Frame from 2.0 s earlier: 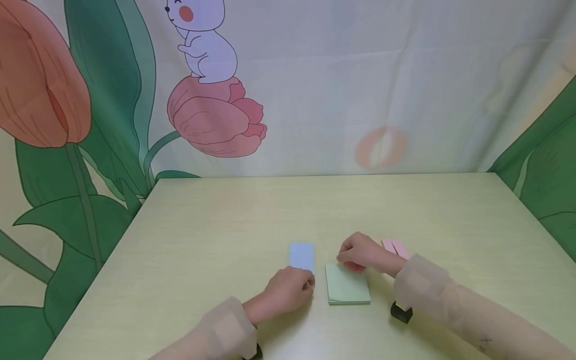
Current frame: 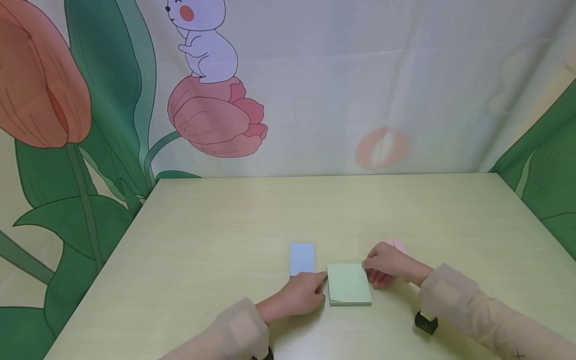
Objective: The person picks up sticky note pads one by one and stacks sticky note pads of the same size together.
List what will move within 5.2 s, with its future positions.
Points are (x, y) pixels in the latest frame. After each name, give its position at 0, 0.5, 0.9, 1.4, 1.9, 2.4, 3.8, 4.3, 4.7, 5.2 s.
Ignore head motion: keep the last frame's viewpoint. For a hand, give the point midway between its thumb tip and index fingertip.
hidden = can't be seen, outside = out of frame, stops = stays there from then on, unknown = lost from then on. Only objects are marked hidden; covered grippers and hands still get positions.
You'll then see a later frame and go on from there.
left hand: (310, 280) (314, 283) (315, 285) (316, 287) (316, 292) (317, 292) (327, 289) (330, 287) (331, 288) (340, 290)
right hand: (351, 262) (352, 268) (352, 272) (353, 272) (354, 279) (354, 279) (334, 251) (329, 253) stops

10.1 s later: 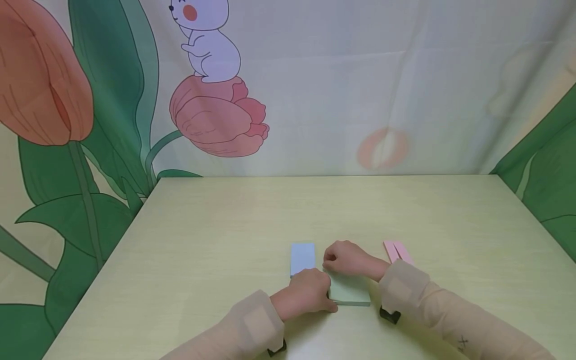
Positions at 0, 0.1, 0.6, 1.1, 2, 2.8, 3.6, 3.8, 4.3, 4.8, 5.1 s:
left hand: (318, 291) (318, 290) (317, 294) (314, 271) (313, 275) (309, 280) (311, 281) (311, 281) (318, 260) (329, 261) (333, 261)
right hand: (315, 257) (315, 257) (328, 244) (346, 240) (349, 253) (353, 271) (353, 278) (353, 278) (361, 268) (370, 270) (372, 264)

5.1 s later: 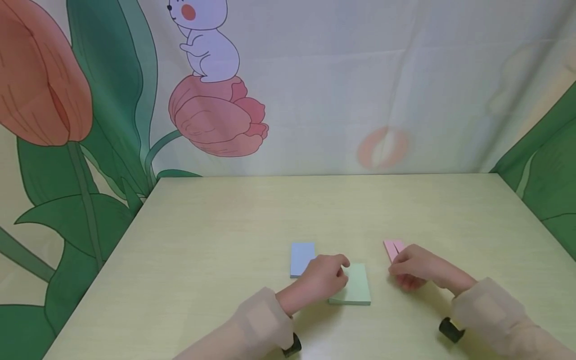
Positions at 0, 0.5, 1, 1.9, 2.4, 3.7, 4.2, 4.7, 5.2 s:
narrow pink sticky note pad: (392, 253) (392, 253) (392, 253) (392, 253) (393, 256) (391, 259) (391, 261) (390, 264) (389, 266)
left hand: (333, 261) (340, 260) (347, 259) (364, 256) (372, 255) (377, 261) (377, 269) stops
right hand: (372, 264) (378, 265) (381, 259) (383, 250) (382, 248) (377, 252) (375, 255) stops

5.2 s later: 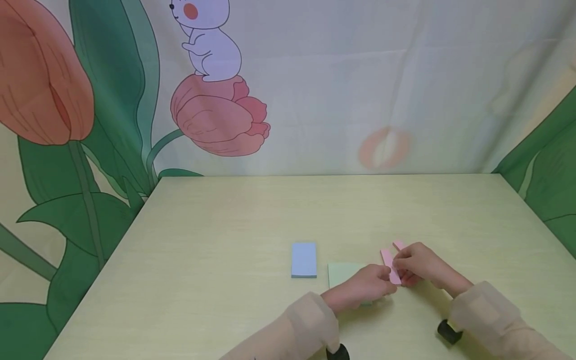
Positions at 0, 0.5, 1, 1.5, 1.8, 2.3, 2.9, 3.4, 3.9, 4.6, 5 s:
narrow pink sticky note pad: (399, 245) (399, 245) (408, 256) stops
left hand: (378, 271) (378, 263) (390, 259) (389, 252) (391, 263) (391, 264) (396, 262) (395, 265) (397, 260) (371, 244) (373, 248)
right hand: (375, 257) (384, 245) (389, 238) (393, 236) (393, 239) (391, 241) (391, 242) (391, 244) (391, 243) (388, 247) (390, 248)

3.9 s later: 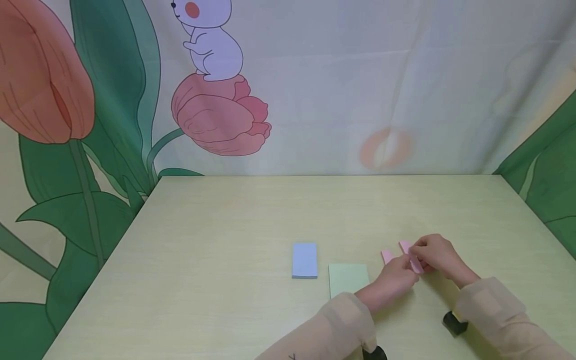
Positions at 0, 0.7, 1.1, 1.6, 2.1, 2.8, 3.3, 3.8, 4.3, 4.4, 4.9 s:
narrow pink sticky note pad: (387, 257) (387, 257) (387, 257) (387, 257) (387, 257) (390, 262) (393, 266) (397, 285) hidden hidden hidden
narrow pink sticky note pad: (411, 257) (411, 258) (410, 257) (411, 258) (410, 258) (409, 258) (403, 260) (401, 263) (399, 266) stops
left hand: (398, 261) (372, 244) (374, 248) (375, 256) (377, 260) (378, 260) (378, 264) (379, 253) (378, 260) stops
right hand: (391, 244) (388, 247) (390, 249) (392, 249) (392, 249) (388, 248) (383, 248) (379, 251) stops

